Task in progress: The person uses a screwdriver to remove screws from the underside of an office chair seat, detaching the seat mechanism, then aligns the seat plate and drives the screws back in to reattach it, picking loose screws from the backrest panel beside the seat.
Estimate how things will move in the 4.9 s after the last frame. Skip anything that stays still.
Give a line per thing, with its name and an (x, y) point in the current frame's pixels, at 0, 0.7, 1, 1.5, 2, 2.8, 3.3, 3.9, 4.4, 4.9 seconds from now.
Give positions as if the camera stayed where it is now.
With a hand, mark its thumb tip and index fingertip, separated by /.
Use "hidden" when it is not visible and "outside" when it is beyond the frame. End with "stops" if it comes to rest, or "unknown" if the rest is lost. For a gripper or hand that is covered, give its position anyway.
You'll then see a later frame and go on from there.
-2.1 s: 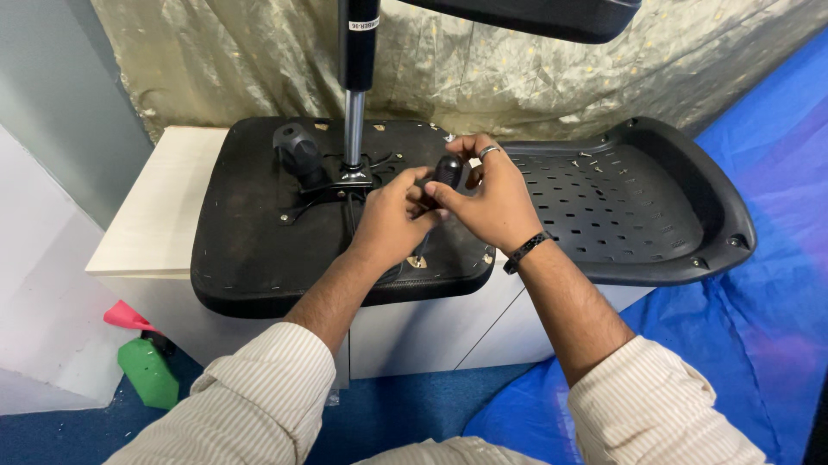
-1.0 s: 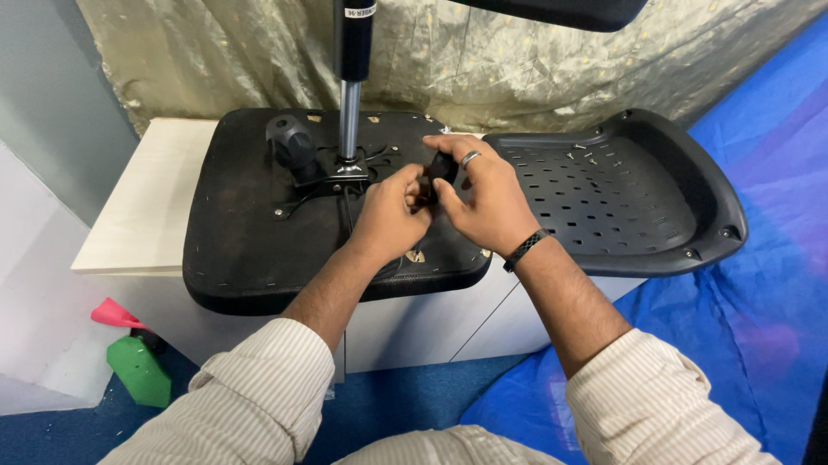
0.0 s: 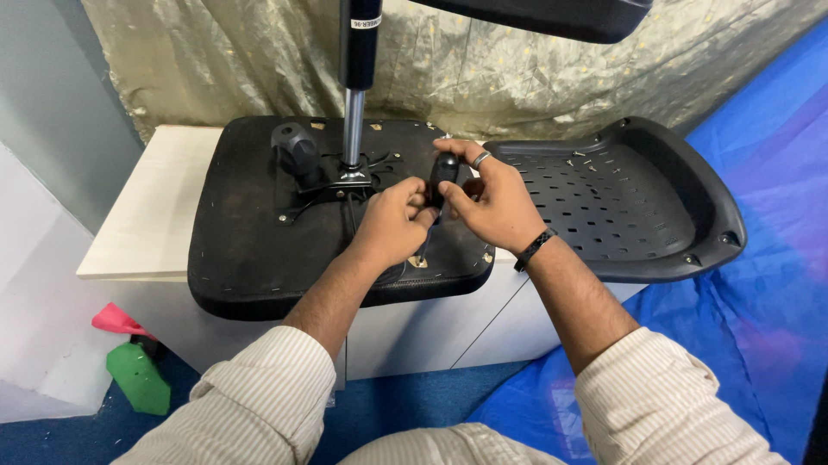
left hand: (437, 212)/(435, 196) (440, 219)/(434, 207) (442, 224)/(432, 206) (445, 221)/(439, 205) (448, 229)/(437, 207) (442, 222)/(434, 193) (441, 217)/(441, 186) (443, 221)/(430, 182) (441, 223)/(428, 181) (450, 226)/(427, 184)
right hand: (438, 192)/(443, 148) (428, 192)/(436, 155) (427, 193)/(443, 159) (443, 187)/(441, 164) (440, 197)/(441, 167) (439, 195)/(439, 163) (443, 193)/(444, 156) (438, 196)/(442, 164) stops

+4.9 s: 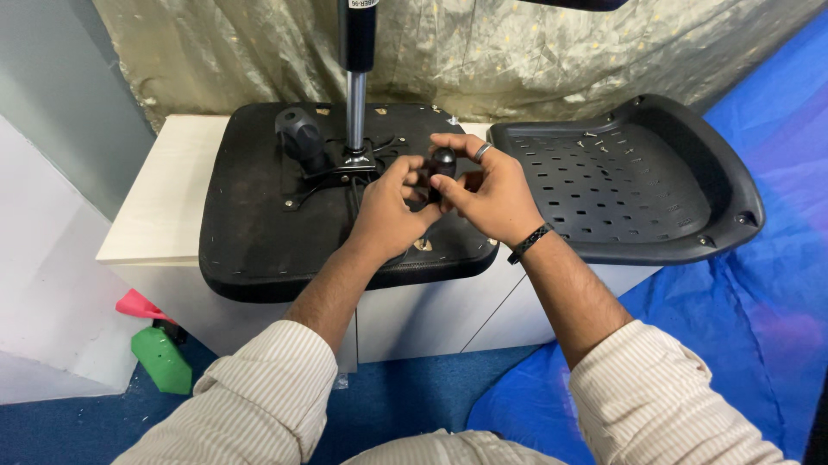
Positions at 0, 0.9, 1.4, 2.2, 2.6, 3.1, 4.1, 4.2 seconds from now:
left hand: (449, 207)/(426, 164) (444, 207)/(431, 192) (437, 195)/(428, 177) (446, 200)/(432, 176) (452, 205)/(432, 180) (446, 204)/(430, 163) (446, 202)/(437, 158) (446, 203)/(435, 155)
right hand: (435, 183)/(433, 140) (429, 180)/(440, 148) (434, 177)/(435, 133) (436, 174)/(429, 147) (432, 179)/(439, 156) (443, 179)/(438, 150) (446, 174)/(448, 146) (445, 175)/(448, 149)

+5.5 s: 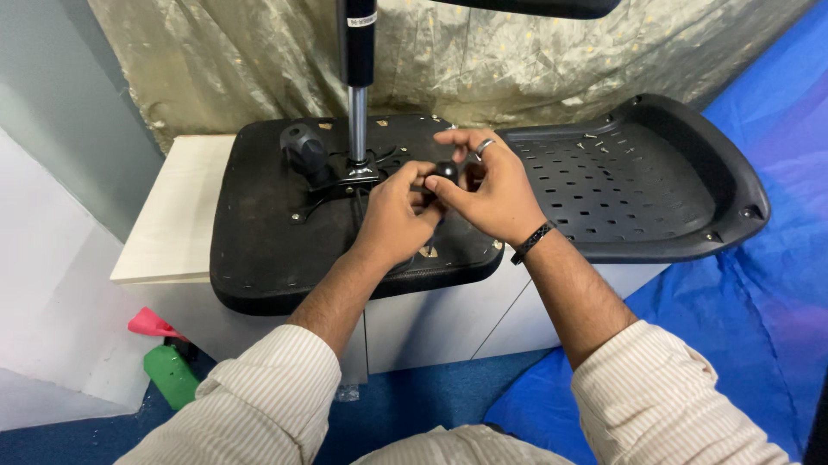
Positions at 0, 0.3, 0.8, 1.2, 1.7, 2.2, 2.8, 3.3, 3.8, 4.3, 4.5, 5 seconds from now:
left hand: (446, 203)/(436, 169) (443, 195)/(434, 158) (448, 208)/(437, 171) (446, 203)/(435, 174) (441, 198)/(437, 165) (447, 204)/(433, 169) (441, 200)/(424, 162) (442, 203)/(431, 168) (442, 203)/(424, 157) stops
right hand: (434, 184)/(438, 148) (444, 182)/(439, 158) (437, 188)/(433, 158) (435, 188)/(443, 151) (439, 186)/(445, 148) (437, 185)/(458, 160) (438, 182)/(441, 152) (433, 188)/(439, 158) (435, 183)/(453, 151) (431, 180)/(439, 154) (433, 180)/(434, 153) (432, 186)/(429, 155)

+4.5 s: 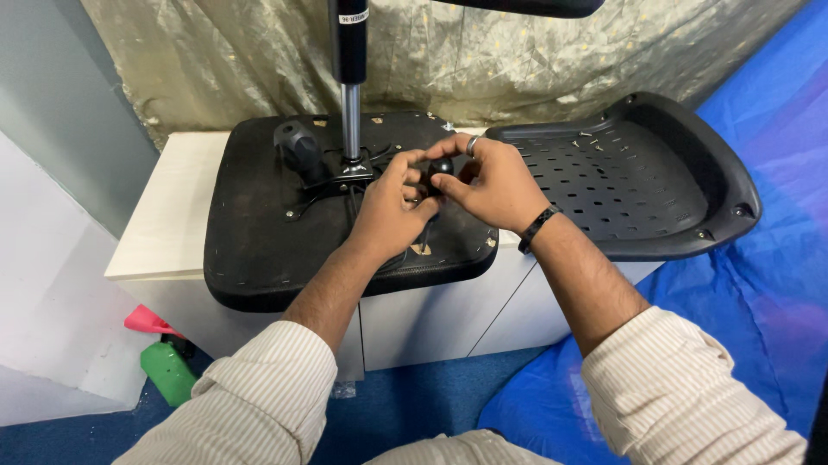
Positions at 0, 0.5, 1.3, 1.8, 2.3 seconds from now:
left hand: (441, 203)/(428, 155) (436, 202)/(429, 156) (442, 210)/(430, 183) (440, 212)/(424, 204) (435, 209)/(424, 204)
right hand: (434, 182)/(435, 155) (433, 188)/(430, 157) (435, 196)/(439, 160) (426, 193)/(441, 166) (417, 190)/(435, 160)

